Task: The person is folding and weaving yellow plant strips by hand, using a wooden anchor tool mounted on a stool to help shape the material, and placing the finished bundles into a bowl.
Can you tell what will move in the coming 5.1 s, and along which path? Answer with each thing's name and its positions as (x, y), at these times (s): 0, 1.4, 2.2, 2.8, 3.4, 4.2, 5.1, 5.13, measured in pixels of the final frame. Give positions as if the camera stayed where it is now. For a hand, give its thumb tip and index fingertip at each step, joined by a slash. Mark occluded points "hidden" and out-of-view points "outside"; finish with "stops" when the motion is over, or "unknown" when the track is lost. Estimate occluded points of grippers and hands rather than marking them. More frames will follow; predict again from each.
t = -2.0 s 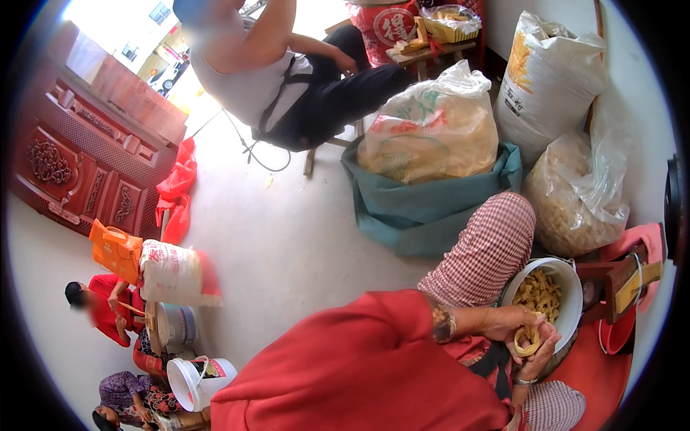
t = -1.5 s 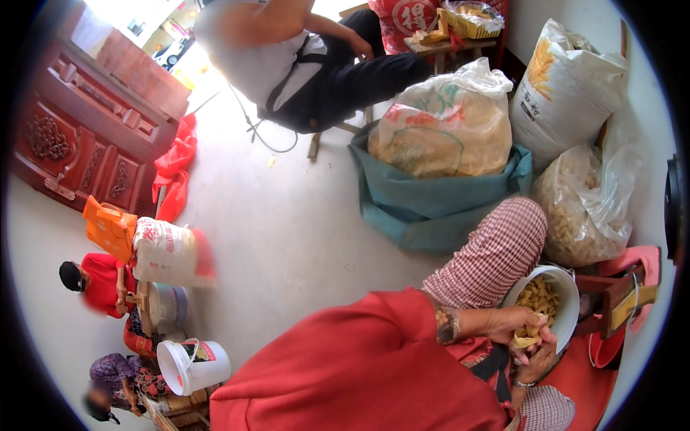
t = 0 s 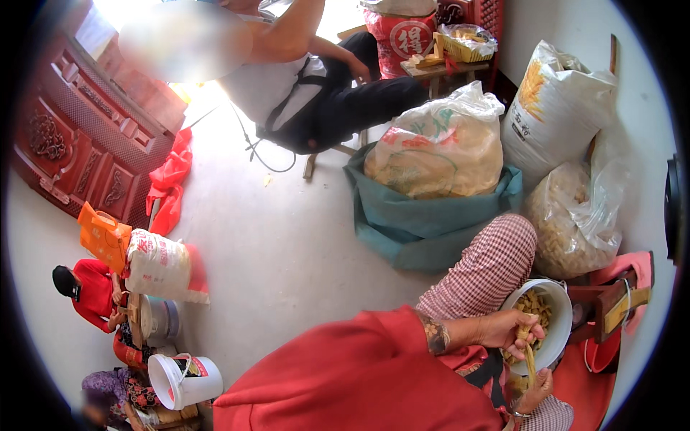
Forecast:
short yellow plant strip: (528, 353) (571, 342) (591, 347) (552, 348) (536, 361) (529, 366) (538, 374) (538, 375)
left hand: (536, 313)/(540, 333) (580, 326)/(578, 327) (586, 313)/(578, 306) (545, 333)/(536, 350) (538, 335)/(532, 337) (537, 360)/(541, 356) (558, 364)/(548, 369) (560, 362)/(546, 370)
right hand: (548, 368)/(538, 377) (571, 356)/(560, 365) (588, 354)/(582, 358) (534, 359)/(521, 364) (559, 363)/(548, 360) (544, 358)/(531, 362) (560, 375)/(557, 363) (561, 376)/(559, 364)

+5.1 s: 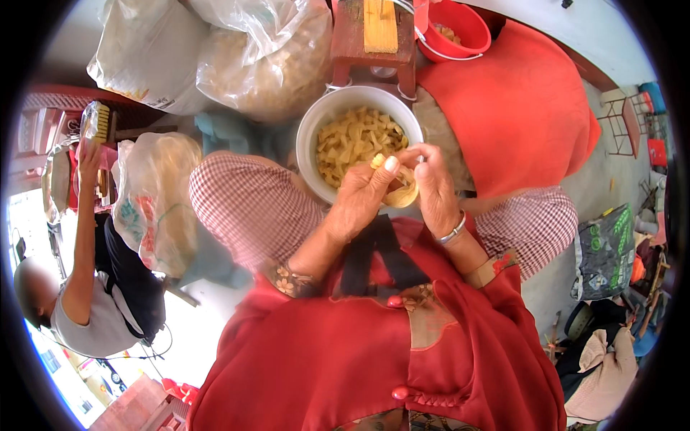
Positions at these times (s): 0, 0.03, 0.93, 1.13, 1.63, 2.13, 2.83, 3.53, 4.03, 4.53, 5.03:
short yellow plant strip: (400, 195) (401, 197) (390, 180) (393, 173) (388, 176) (391, 129) (385, 8) (376, 162) (359, 149) (380, 163) (374, 165)
left hand: (399, 164)/(409, 167) (396, 163)/(410, 171) (351, 141)/(385, 153) (370, 143)/(394, 157) (383, 160)/(383, 162) (370, 112)/(370, 113) (362, 0)/(361, 5) (368, 155)/(388, 167) (347, 148)/(369, 162) (367, 154)/(380, 170) (362, 171)/(372, 173)
right hand: (423, 162)/(407, 151) (425, 162)/(412, 148) (414, 192)/(419, 207) (414, 188)/(424, 197) (403, 185)/(408, 194) (419, 142)/(428, 145) (413, 11)/(422, 18) (350, 209)/(357, 200) (388, 178)/(373, 199) (388, 170)/(383, 154) (381, 170)/(385, 166)

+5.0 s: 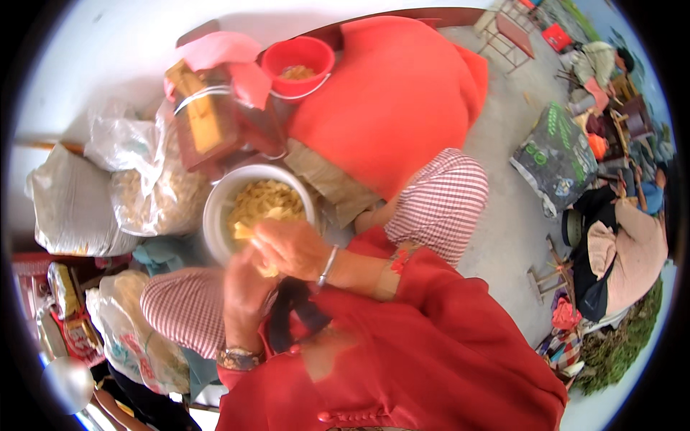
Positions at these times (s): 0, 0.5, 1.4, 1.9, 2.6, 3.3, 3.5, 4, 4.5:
short yellow plant strip: (254, 239) (256, 228) (256, 229) (261, 236) (276, 229) (268, 242) (267, 237) (264, 245) (223, 170)
left hand: (250, 248)/(260, 244) (259, 234)/(256, 238) (264, 239)/(264, 234) (256, 238)/(258, 221) (282, 222)/(288, 217) (234, 228)/(257, 224) (242, 225)/(267, 225) (248, 236)/(250, 237) (206, 171)/(209, 173)
right hand: (257, 242)/(260, 237) (266, 222)/(271, 235) (270, 240)/(271, 224) (274, 230)/(271, 232) (287, 219)/(274, 228) (286, 235)/(284, 241) (285, 237)/(287, 241) (281, 242)/(288, 244) (243, 160)/(246, 158)

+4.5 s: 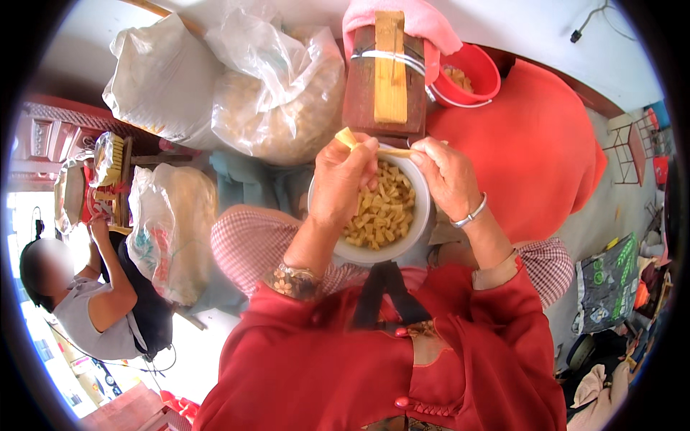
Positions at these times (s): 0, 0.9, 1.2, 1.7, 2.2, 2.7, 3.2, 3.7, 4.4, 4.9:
short yellow plant strip: (390, 151) (466, 96) hidden hidden hidden hidden hidden hidden hidden hidden
long yellow plant strip: hidden hidden hidden hidden (435, 190) (439, 191) (389, 234) (431, 269) (338, 204) (384, 236)
knotted yellow strip bundle: hidden (345, 105) (362, 181) (374, 194) (377, 190) (383, 194) hidden hidden hidden hidden
left hand: (373, 142)/(374, 144) (367, 108)/(365, 118) (370, 192)/(359, 194) (379, 203)/(363, 201) (382, 197)/(368, 196) (385, 204)/(375, 194) (399, 204)/(409, 221) (356, 316)/(365, 305) (291, 244)/(302, 248) (391, 209)/(406, 217)
right hand: (417, 154)/(417, 152) (473, 101)/(469, 99) (475, 108)/(468, 109) (434, 212)/(435, 205) (438, 199)/(444, 192) (436, 207)/(438, 211) (373, 299)/(370, 290) (522, 221)/(489, 202) (407, 254)/(411, 249) (356, 299)/(349, 294)

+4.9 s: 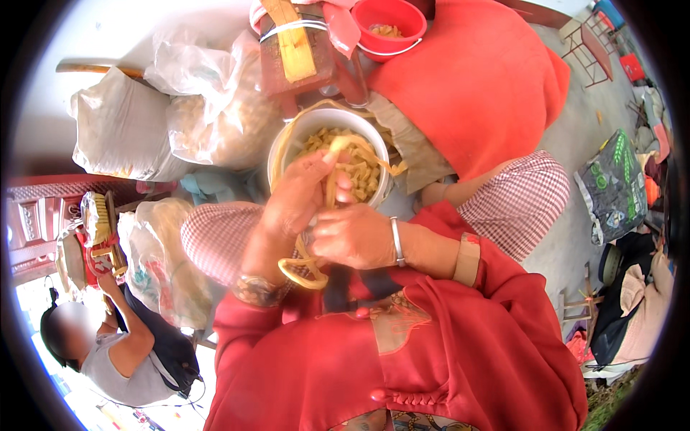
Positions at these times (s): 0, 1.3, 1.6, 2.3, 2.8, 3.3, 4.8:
long yellow plant strip: (332, 183) (385, 134) (342, 160) (347, 179) (331, 208) (344, 181) (342, 181)
left hand: (331, 156)/(351, 160) (327, 140)/(335, 148) (334, 130)/(359, 137) (349, 170)/(340, 160) (326, 160)/(327, 153) (348, 172)/(346, 146) (323, 163)/(333, 169)
right hand: (325, 256)/(318, 253) (490, 87)/(470, 99) (394, 149)/(382, 175) (351, 151)/(349, 169) (340, 171)/(335, 169) (361, 157)/(348, 167) (369, 187)/(378, 190)

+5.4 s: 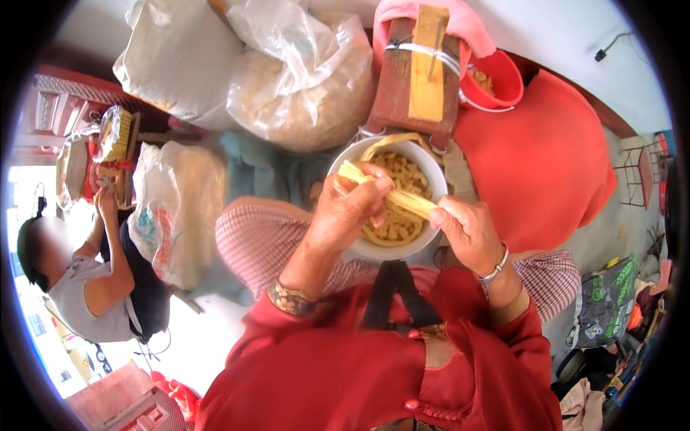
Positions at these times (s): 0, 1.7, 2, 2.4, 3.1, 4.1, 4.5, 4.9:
long yellow plant strip: (405, 200) (401, 229) (395, 239) (407, 256) (416, 244) (390, 226) (441, 178) (430, 207)
left hand: (384, 177)/(386, 180) (394, 237)/(392, 237) (398, 244)/(398, 235) (415, 259)/(421, 219) (370, 211)/(407, 228) (362, 198)/(356, 202) (407, 54)/(405, 64) (384, 93)/(370, 99)
right hand: (436, 212)/(439, 221) (413, 210)/(404, 216) (407, 235)/(404, 247) (429, 239)/(408, 249) (447, 237)/(441, 229) (420, 239)/(425, 246) (467, 84)/(470, 96) (476, 126)/(476, 137)

